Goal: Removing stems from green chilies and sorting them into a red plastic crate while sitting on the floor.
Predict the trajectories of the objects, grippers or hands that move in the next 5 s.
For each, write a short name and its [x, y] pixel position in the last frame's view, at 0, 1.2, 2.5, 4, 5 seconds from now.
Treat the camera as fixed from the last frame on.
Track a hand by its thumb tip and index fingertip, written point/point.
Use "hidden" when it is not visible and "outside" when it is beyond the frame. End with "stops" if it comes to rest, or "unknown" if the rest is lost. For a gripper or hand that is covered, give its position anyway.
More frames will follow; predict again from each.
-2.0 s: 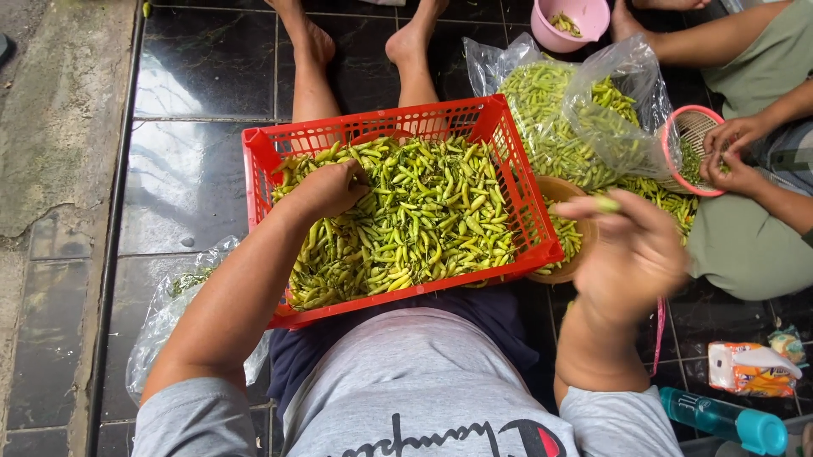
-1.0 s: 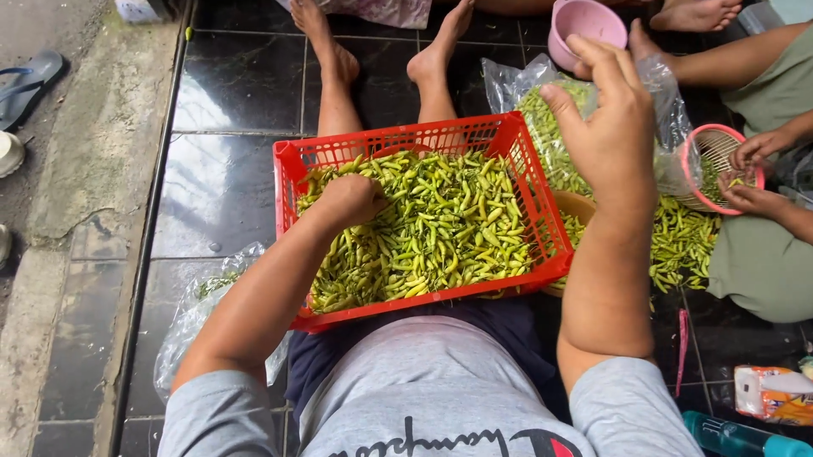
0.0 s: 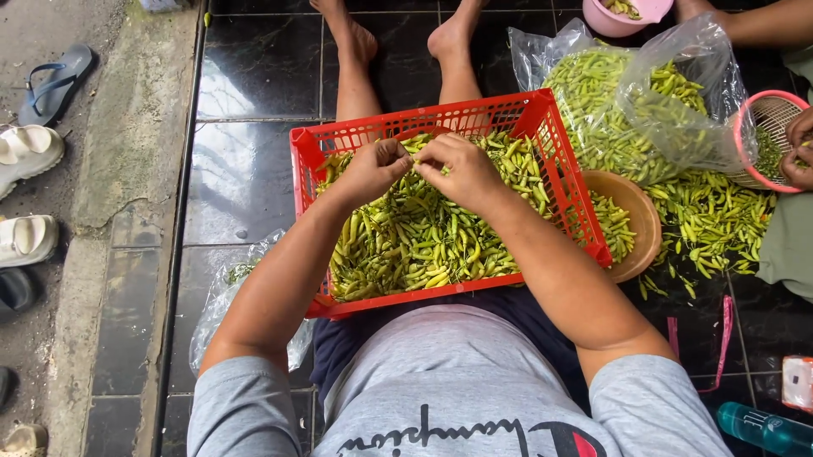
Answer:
handful of green chilies: [414, 159] [448, 162] [429, 161] [430, 160] [464, 140]
left hand: [409, 162]/[409, 166] [405, 158]/[400, 171] [420, 166]/[422, 179] [421, 169]/[422, 183] [405, 142]/[393, 176]
right hand: [422, 161]/[419, 158] [434, 169]/[431, 167] [437, 138]/[431, 155] [438, 147]/[436, 150] [474, 114]/[466, 122]

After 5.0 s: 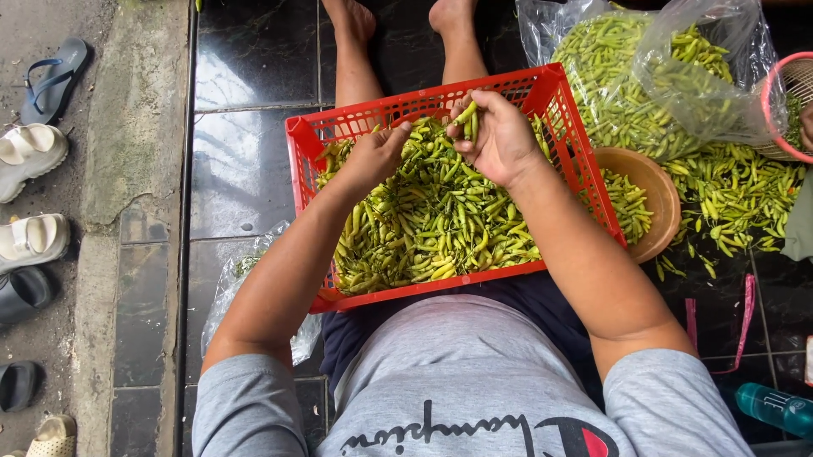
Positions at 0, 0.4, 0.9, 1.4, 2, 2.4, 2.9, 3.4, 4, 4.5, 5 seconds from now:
handful of green chilies: [467, 119] [458, 140] [447, 139] [455, 126] [435, 141] [433, 136] [434, 140] [438, 145] [594, 91] hidden hidden
left hand: [406, 125]/[394, 161] [423, 157]/[408, 161] [421, 137]/[416, 150] [412, 135]/[414, 145] [415, 131]/[417, 144] [415, 132]/[413, 148] [410, 124]/[411, 142] [408, 120]/[401, 140] [426, 152]/[429, 160] [438, 180]/[431, 177] [434, 139]/[432, 151]
right hand: [477, 91]/[469, 100] [450, 111]/[451, 115] [429, 138]/[434, 140] [455, 106]/[456, 110] [432, 129]/[431, 128] [428, 139]/[431, 129] [415, 147]/[422, 140] [421, 157]/[422, 139] [601, 75]/[585, 57] [634, 178]/[638, 168] [585, 108]/[581, 96]

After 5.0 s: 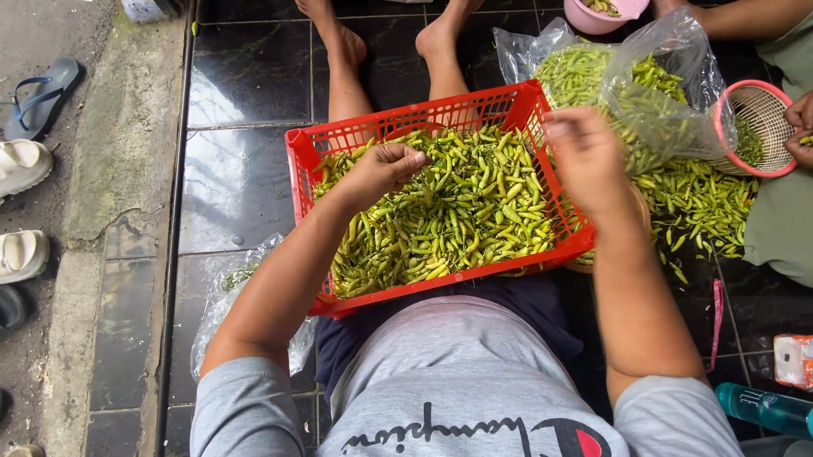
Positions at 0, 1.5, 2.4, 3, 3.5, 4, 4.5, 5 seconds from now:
handful of green chilies: hidden [454, 137] [426, 161] hidden hidden [434, 154] [431, 160] [447, 159]
left hand: [421, 157]/[419, 168] [406, 139]/[407, 137] [418, 165]/[416, 165] [397, 144]/[400, 141] [402, 140]/[394, 155] [424, 169]/[424, 172] [425, 167]/[425, 169] [414, 151]/[413, 158]
right hand: [556, 129]/[552, 119] [458, 126]/[454, 133] [430, 165]/[432, 154] [434, 186]/[425, 175] [415, 198]/[414, 195] [435, 161]/[437, 154] [434, 153]/[433, 154] [447, 139]/[438, 142]

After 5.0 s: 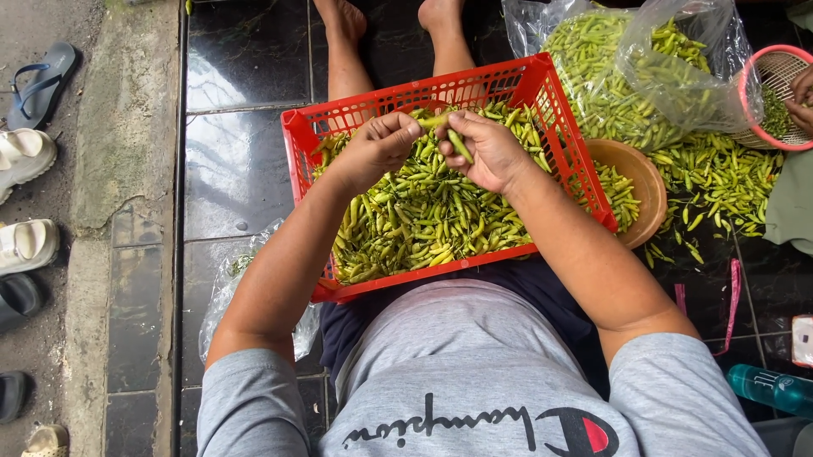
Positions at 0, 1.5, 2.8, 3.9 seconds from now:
handful of green chilies: [452, 136] [435, 145] hidden [472, 135]
left hand: [417, 128]/[416, 135] [404, 136]/[410, 141] [413, 144]/[420, 144] [417, 125]/[419, 146]
right hand: [452, 114]/[442, 118] [431, 143]/[428, 138] [443, 137]/[439, 139] [459, 108]/[454, 112]

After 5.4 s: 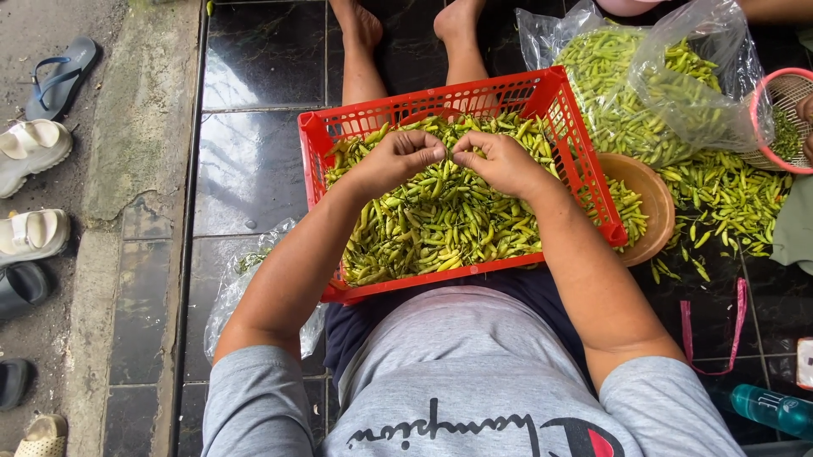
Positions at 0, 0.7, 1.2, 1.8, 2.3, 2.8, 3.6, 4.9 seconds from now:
handful of green chilies: hidden hidden [455, 150] [475, 163] hidden hidden hidden hidden
left hand: [442, 152]/[443, 155] [433, 136]/[430, 153] [454, 175]/[450, 187] [454, 177]/[451, 187] [417, 134]/[416, 153] [434, 157]/[445, 159] [443, 155]/[440, 155] [417, 139]/[423, 136]
right hand: [460, 155]/[459, 161] [471, 182]/[478, 173] [454, 143]/[453, 146] [461, 132]/[467, 148] [443, 196]/[440, 194] [448, 188]/[443, 186] [452, 147]/[454, 133] [435, 200]/[438, 190]

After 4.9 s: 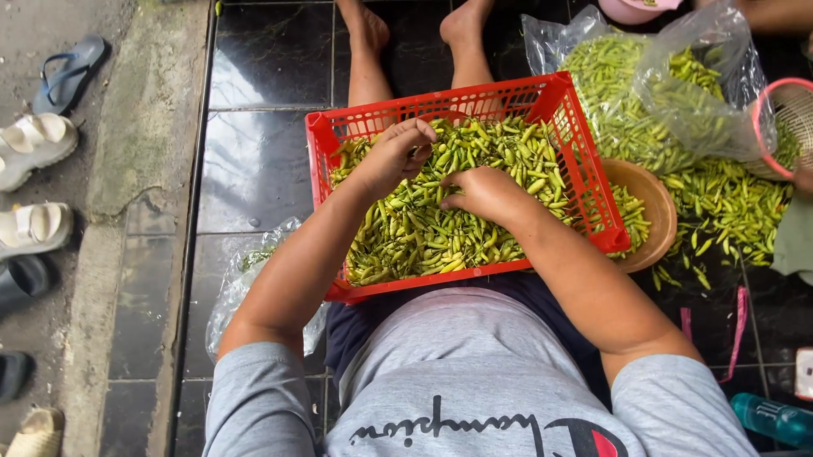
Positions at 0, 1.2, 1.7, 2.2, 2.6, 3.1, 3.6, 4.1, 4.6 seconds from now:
handful of green chilies: hidden [455, 175] [467, 147] [481, 165] [484, 165] [468, 165] [453, 164] [459, 148] [460, 170]
left hand: [427, 138]/[433, 136] [445, 171]/[450, 169] [459, 153]/[457, 171] [455, 166]/[455, 174] [427, 136]/[431, 147] [429, 157]/[432, 168] [454, 165]/[451, 183] [456, 164]/[454, 172] [417, 131]/[413, 141]
right hand: [444, 199]/[447, 189] [460, 169]/[463, 174] [458, 147]/[454, 149] [463, 136]/[469, 153] [468, 138]/[460, 135] [446, 179]/[447, 181] [454, 150]/[459, 143] [459, 140]/[461, 137] [448, 156]/[443, 154]

